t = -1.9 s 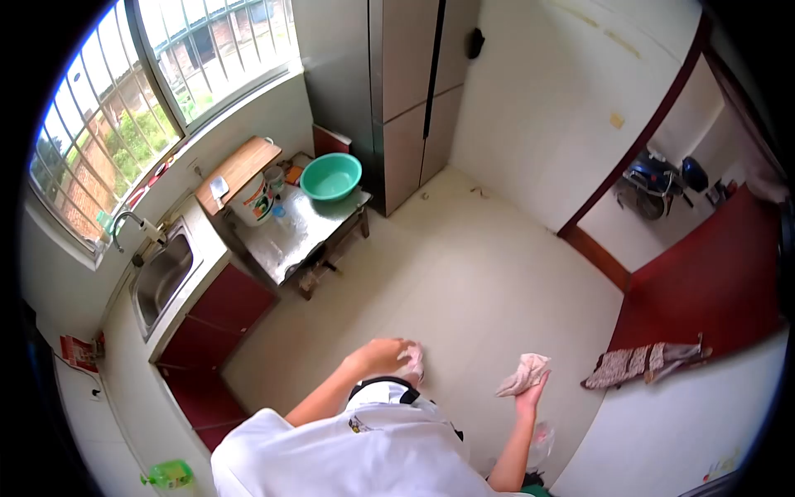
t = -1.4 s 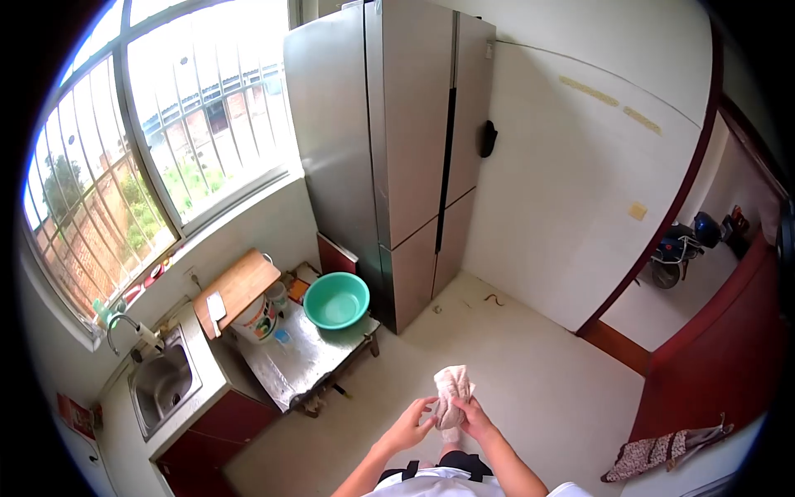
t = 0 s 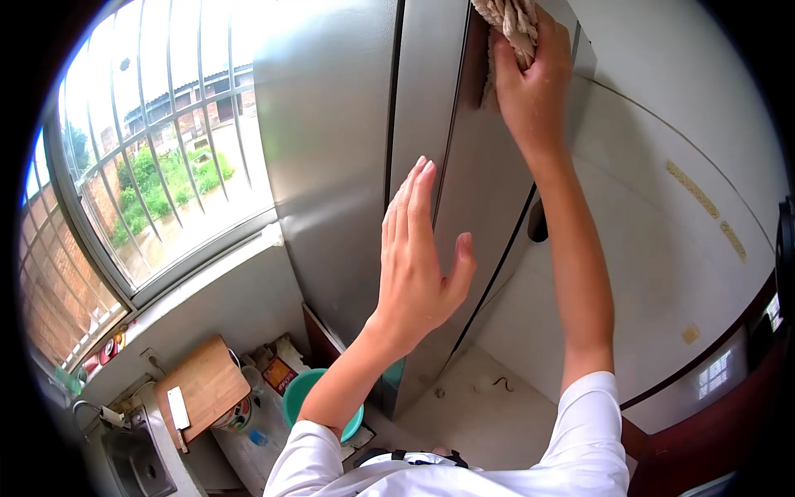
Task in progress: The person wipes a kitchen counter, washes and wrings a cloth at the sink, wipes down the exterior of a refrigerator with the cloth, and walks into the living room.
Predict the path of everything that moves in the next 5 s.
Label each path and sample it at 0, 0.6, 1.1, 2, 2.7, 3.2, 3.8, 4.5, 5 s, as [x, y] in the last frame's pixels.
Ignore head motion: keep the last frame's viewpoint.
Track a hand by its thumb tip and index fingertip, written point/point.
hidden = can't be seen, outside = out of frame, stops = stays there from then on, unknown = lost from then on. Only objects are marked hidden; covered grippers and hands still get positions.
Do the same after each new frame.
beige cleaning cloth: [509, 25] [510, 44] [499, 39] [454, 19] [494, 3] outside [562, 13] [584, 27] [577, 21]
left hand: [455, 236]/[423, 168] [474, 232]/[435, 166] [463, 241]/[431, 175] [455, 250]/[443, 181] [443, 212]/[443, 158] [489, 183]/[503, 180] [515, 177]/[509, 189] [517, 175]/[506, 186] [510, 158]/[486, 173]
right hand: [499, 34]/[515, 5] [515, 56]/[530, 15] [487, 59]/[512, 24] [467, 19]/outside [501, 18]/outside [523, 12]/outside [571, 19]/[561, 16] [581, 31]/[585, 25] [576, 26]/[578, 17]

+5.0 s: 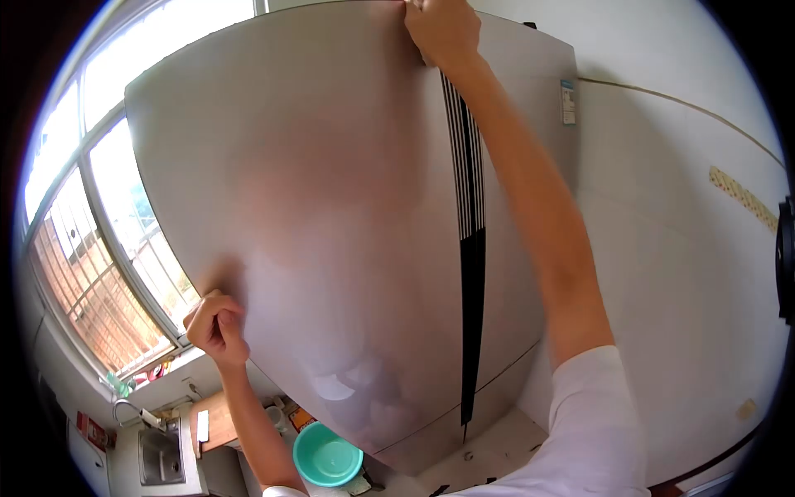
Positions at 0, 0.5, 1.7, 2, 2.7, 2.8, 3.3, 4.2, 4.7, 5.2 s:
beige cleaning cloth: [414, 6] [391, 3] [257, 337] [295, 301] [392, 219] [406, 208] [424, 177] [457, 124] [462, 52] [468, 66]
left hand: [221, 304]/[235, 311] [231, 298]/[240, 305] [216, 412]/[220, 401] [198, 373]/[210, 369] [266, 282]/[268, 270] [267, 283]/[269, 273] [228, 285]/[227, 272] [353, 239]/[313, 204] [352, 245]/[320, 211] [352, 255]/[325, 216]
right hand: [415, 14]/outside [400, 3]/outside [272, 319]/[256, 318] [290, 91]/[287, 64] [412, 99]/[414, 77] [408, 222]/[414, 206] [411, 33]/outside [462, 126]/[457, 99] [459, 5]/outside [467, 28]/[465, 30]

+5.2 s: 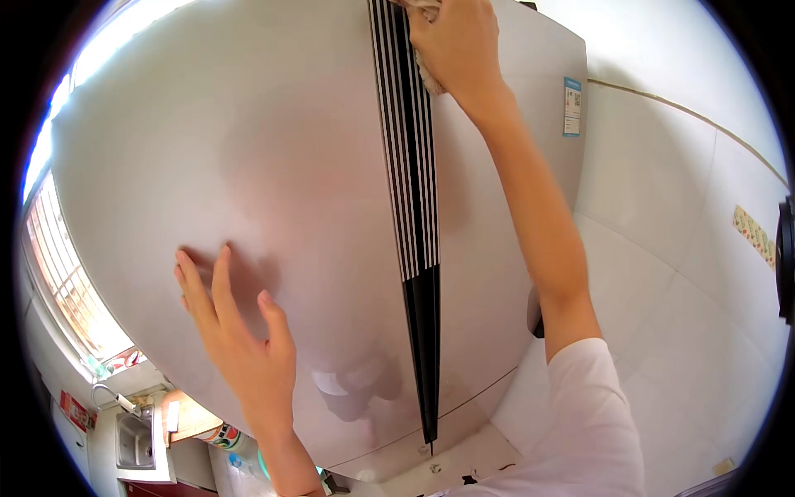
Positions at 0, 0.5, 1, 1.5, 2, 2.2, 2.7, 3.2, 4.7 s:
beige cleaning cloth: [426, 43] [428, 52] [414, 56] [428, 248] [435, 287] [439, 287] [485, 56] outside [501, 12]
left hand: [255, 296]/[224, 247] [256, 298]/[226, 251] [258, 295]/[226, 253] [266, 286]/[245, 251] [273, 273]/[253, 244] [259, 277]/[241, 246] [263, 286]/[244, 254] [266, 286]/[248, 257] [264, 288]/[250, 261]
right hand: outside outside outside [418, 238]/[420, 229] [424, 279]/[426, 268] [427, 277]/[427, 270] [488, 51]/[503, 31] outside [514, 16]/[511, 7]

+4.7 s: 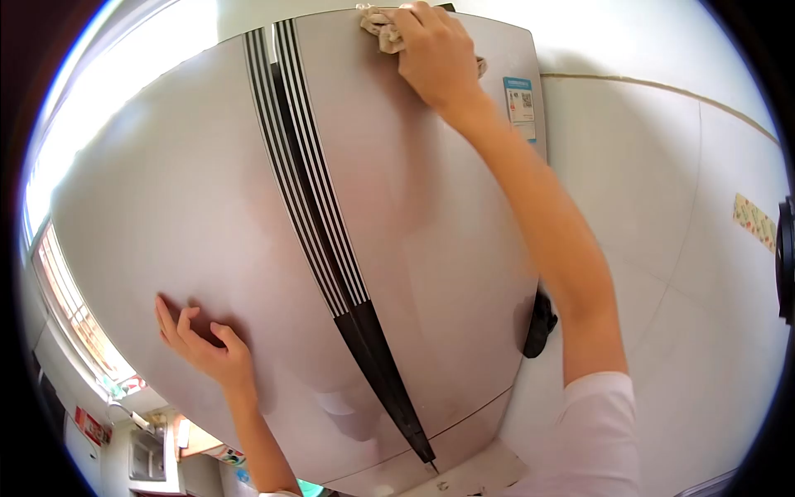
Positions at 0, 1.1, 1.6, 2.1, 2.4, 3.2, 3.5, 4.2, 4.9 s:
beige cleaning cloth: [386, 30] [385, 38] [387, 24] [399, 51] [403, 45] [409, 50] [405, 52] [416, 56] [412, 93]
left hand: [207, 327]/[193, 307] [207, 324]/[191, 309] [207, 325]/[192, 308] [207, 327]/[193, 310] [206, 326]/[191, 308] [206, 327]/[192, 312] [207, 326]/[192, 310] [206, 327]/[192, 312] [219, 377]/[211, 352]
right hand: [400, 29]/[396, 20] [403, 46]/[392, 31] [413, 39]/[403, 15] [419, 64]/[385, 26] [425, 58]/[387, 23] [419, 54]/[387, 15] [416, 63]/[384, 20] [422, 65]/[394, 15] [386, 75]/[367, 36]

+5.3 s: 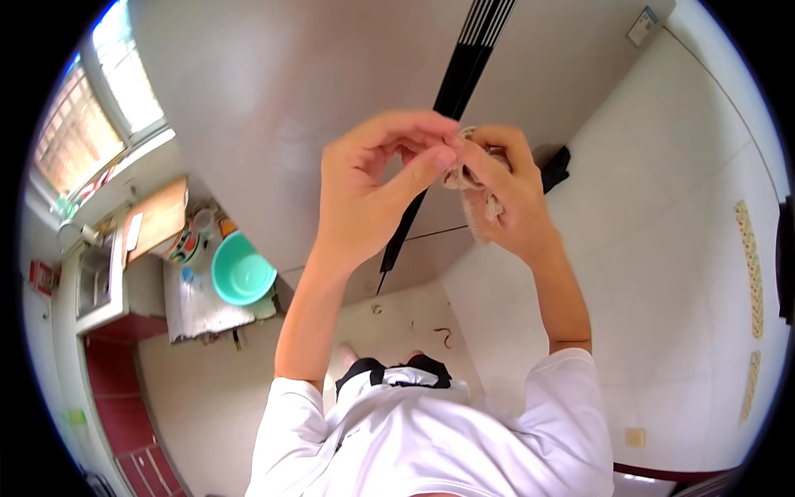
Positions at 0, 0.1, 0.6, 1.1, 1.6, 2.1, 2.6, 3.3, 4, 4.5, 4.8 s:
beige cleaning cloth: [473, 180] [474, 211] [564, 360] [594, 352] [671, 94] hidden hidden hidden hidden hidden hidden
left hand: [450, 162]/[452, 121] [455, 197]/[453, 152] [569, 386]/[575, 377] [586, 368]/[585, 354] [359, 310]/[358, 317] [442, 163]/[442, 141] [555, 17]/[562, 3] [558, 20]/[544, 18] [552, 22]/[533, 27] stops
right hand: [476, 176]/[445, 142] [465, 203]/[440, 177] [539, 343]/[563, 376] [582, 336]/[606, 351] [673, 92]/[676, 65] unknown

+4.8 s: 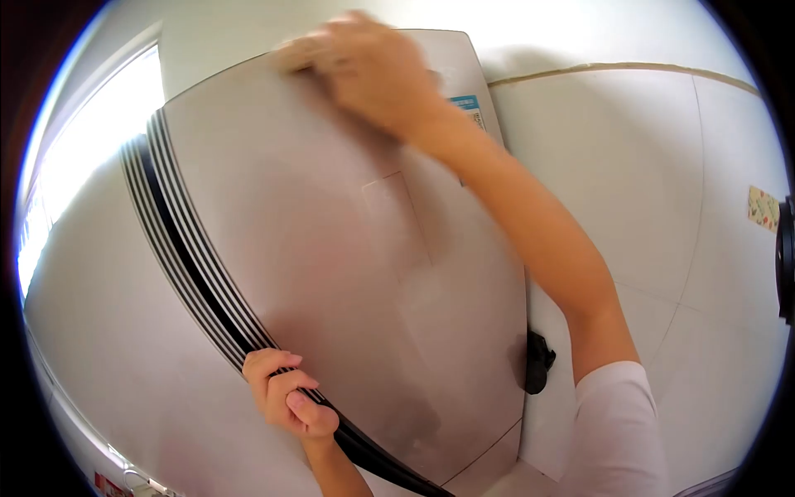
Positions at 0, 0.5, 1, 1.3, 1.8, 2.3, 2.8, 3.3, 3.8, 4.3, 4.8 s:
beige cleaning cloth: [308, 53] [413, 41] [467, 62] [479, 79] [467, 86] [252, 268] [389, 188] [476, 206] [485, 206] [379, 163] [297, 186]
left hand: [301, 384]/[310, 382] [302, 370]/[309, 370] [305, 371]/[308, 371] [301, 370]/[306, 371] [302, 370]/[309, 369] [269, 470]/[283, 456] [256, 411]/[215, 387] [272, 387]/[220, 377] [272, 386]/[221, 376] unknown
right hand: [327, 56]/[308, 58] [423, 46]/[421, 41] [472, 27]/[476, 28] [475, 55]/[485, 58] [462, 37]/[475, 29] [270, 259]/[248, 260] [406, 200]/[395, 182] [484, 207]/[480, 186] [487, 213]/[486, 192] [365, 165]/[352, 144] [268, 159]/[272, 151]

